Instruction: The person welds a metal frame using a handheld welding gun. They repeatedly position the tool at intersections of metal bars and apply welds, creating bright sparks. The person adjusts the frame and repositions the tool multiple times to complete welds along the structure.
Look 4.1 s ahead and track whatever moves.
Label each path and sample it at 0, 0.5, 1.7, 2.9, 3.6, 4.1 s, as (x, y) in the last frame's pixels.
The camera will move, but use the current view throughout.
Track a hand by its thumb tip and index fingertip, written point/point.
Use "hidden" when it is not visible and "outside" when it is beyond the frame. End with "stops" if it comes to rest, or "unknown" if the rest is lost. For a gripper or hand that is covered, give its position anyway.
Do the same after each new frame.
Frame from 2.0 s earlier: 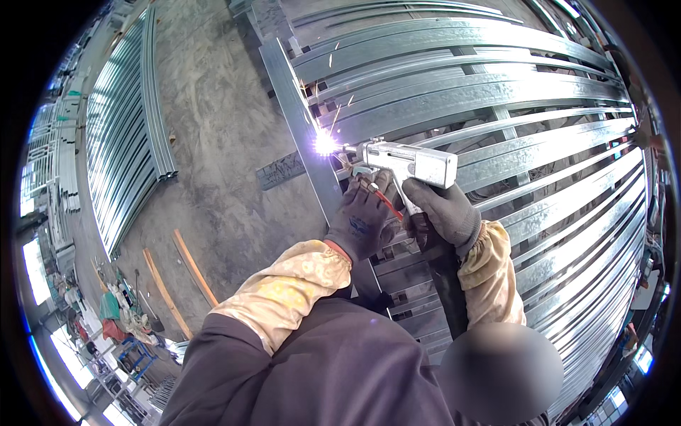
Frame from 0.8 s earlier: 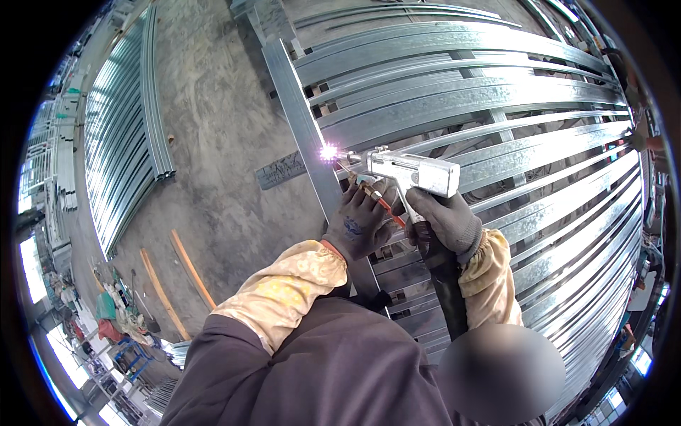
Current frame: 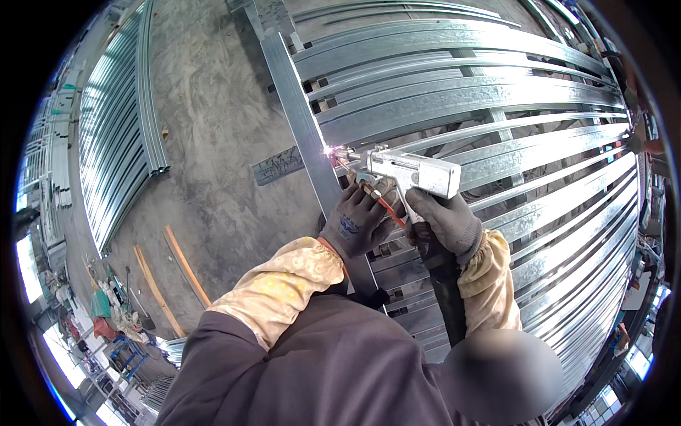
silver handheld welding gun: (411, 171) (415, 163) (438, 195) (504, 206) (429, 191) (421, 190)
left hand: (388, 223)/(392, 195) (388, 221)/(388, 192) (404, 219)/(397, 199) (362, 154)/(367, 98) (392, 218)/(386, 200) (395, 217)/(394, 187)
right hand: (410, 196)/(402, 190) (415, 186)/(409, 178) (446, 220)/(432, 215) (506, 230)/(488, 214) (431, 213)/(422, 202) (423, 212)/(413, 200)

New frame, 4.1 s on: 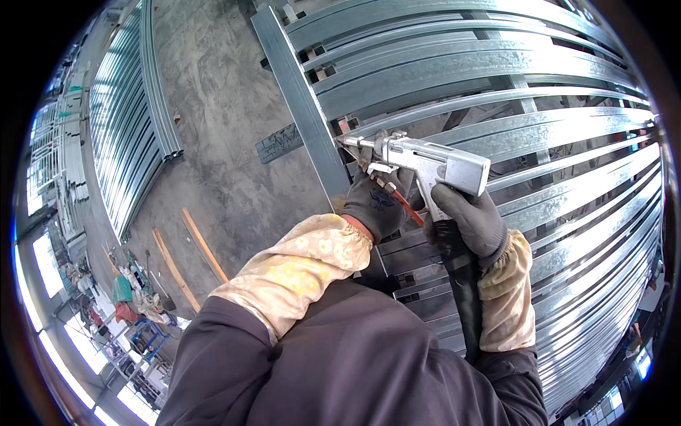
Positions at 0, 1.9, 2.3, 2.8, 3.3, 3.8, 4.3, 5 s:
silver handheld welding gun: (433, 164) (433, 170) (438, 174) (449, 195) (443, 192) (440, 193) stops
left hand: (408, 195)/(407, 162) (403, 226)/(408, 202) (394, 236)/(402, 216) (385, 230)/(390, 211) (329, 184)/(312, 163) (328, 171)/(313, 154) stops
right hand: (435, 189)/(425, 176) (435, 199)/(424, 187) (440, 204)/(428, 189) (452, 224)/(441, 212) (445, 220)/(432, 209) (442, 221)/(430, 211) (441, 225)/(429, 212) (440, 225)/(429, 220)

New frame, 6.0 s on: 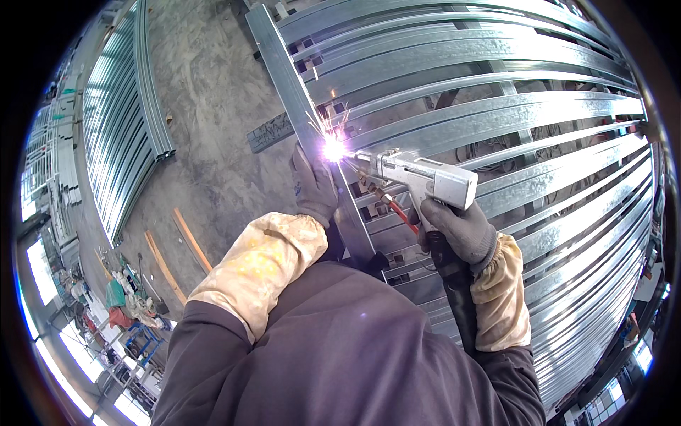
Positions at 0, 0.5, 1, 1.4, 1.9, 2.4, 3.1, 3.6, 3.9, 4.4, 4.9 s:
silver handheld welding gun: (424, 176) (423, 180) (424, 185) (425, 188) (427, 192) (428, 196) (429, 201) (430, 205) (430, 207) (432, 211) (434, 216)
right hand: (425, 203)/(414, 187) (425, 207)/(414, 194) (425, 211)/(415, 207) (425, 213)/(416, 209) (427, 220)/(415, 205) (427, 223)/(417, 212) (429, 229)/(419, 214) (429, 230)/(420, 230) (430, 232)/(420, 233) (431, 236)/(421, 235) (433, 241)/(422, 230)

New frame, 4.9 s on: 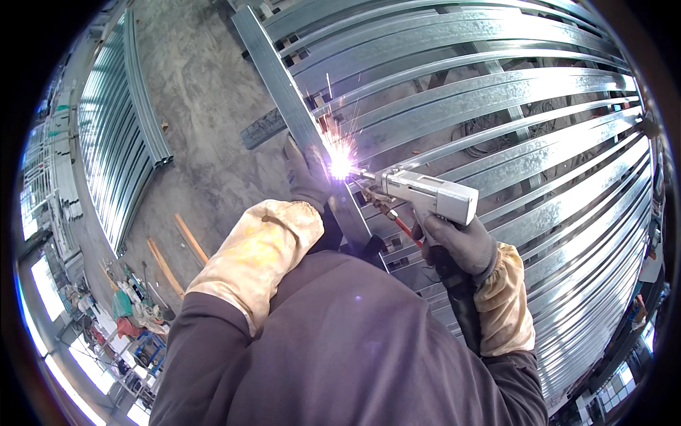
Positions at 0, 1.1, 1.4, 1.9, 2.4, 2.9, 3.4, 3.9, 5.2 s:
silver handheld welding gun: (426, 194) outside outside (608, 410) (450, 220) (439, 209) (438, 208) (438, 209) (450, 230)
left hand: (312, 148)/(294, 133) (325, 140)/(293, 129) (370, 191)/(309, 153) (383, 226)/(332, 186) (384, 232)/(337, 193) (385, 234)/(336, 193) (383, 233)/(337, 192) (385, 233)/(334, 192) (389, 258)/(347, 213)
right hand: (427, 218)/(416, 210) outside outside (601, 419)/(603, 390) (454, 240)/(442, 227) (443, 232)/(433, 219) (441, 231)/(432, 220) (439, 231)/(431, 221) (453, 249)/(445, 238)

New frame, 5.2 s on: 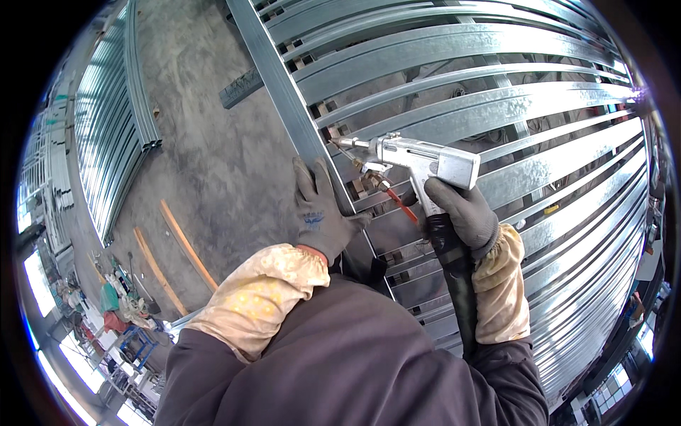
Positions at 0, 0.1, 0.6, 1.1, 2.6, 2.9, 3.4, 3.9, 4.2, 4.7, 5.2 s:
silver handheld welding gun: (422, 161) (429, 165) (430, 169) (420, 164) (423, 176) (424, 180) (426, 185) (428, 192) (428, 195) (431, 201) (433, 205)
left hand: (359, 214)/(311, 159) (362, 215)/(315, 160) (360, 205)/(316, 155) (364, 207)/(313, 157) (362, 201)/(316, 156) (364, 202)/(316, 156) (360, 202)/(316, 155) (362, 200)/(324, 157) (364, 206)/(315, 154) (361, 202)/(313, 154) (359, 201)/(313, 153)
right hand: (428, 180)/(418, 175) (434, 185)/(424, 188) (434, 194)/(420, 185) (424, 187)/(414, 181) (426, 200)/(416, 196) (428, 203)/(418, 200) (430, 210)/(418, 208) (432, 216)/(420, 214) (432, 218)/(423, 222) (434, 224)/(423, 221) (435, 228)/(424, 223)

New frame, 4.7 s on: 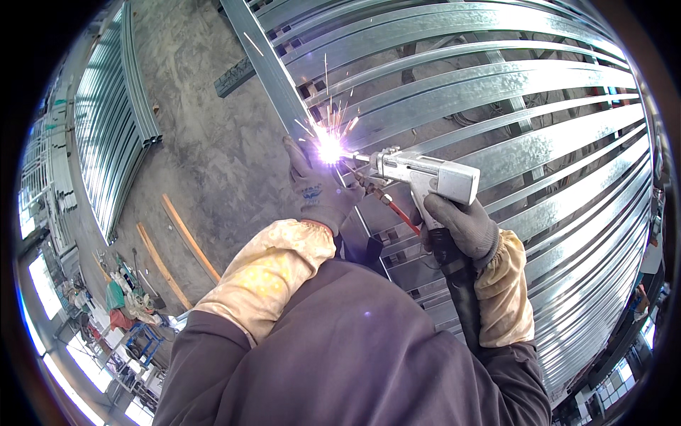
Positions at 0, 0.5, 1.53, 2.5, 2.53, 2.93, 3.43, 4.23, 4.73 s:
silver handheld welding gun: (424, 175) (426, 180) (445, 192) (437, 203) (437, 203) (437, 203) (437, 206) (441, 216) (571, 301)
left hand: (355, 183)/(304, 134) (353, 182)/(305, 134) (354, 180)/(302, 134) (357, 199)/(303, 145) (357, 199)/(303, 145) (358, 199)/(303, 146) (357, 198)/(303, 145) (358, 201)/(303, 144) (377, 258)/(393, 233)
right hand: (427, 198)/(416, 197) (429, 203)/(418, 199) (449, 214)/(437, 214) (443, 222)/(429, 230) (443, 223)/(430, 229) (443, 223)/(429, 228) (442, 227)/(428, 225) (448, 238)/(434, 229) (567, 331)/(547, 317)

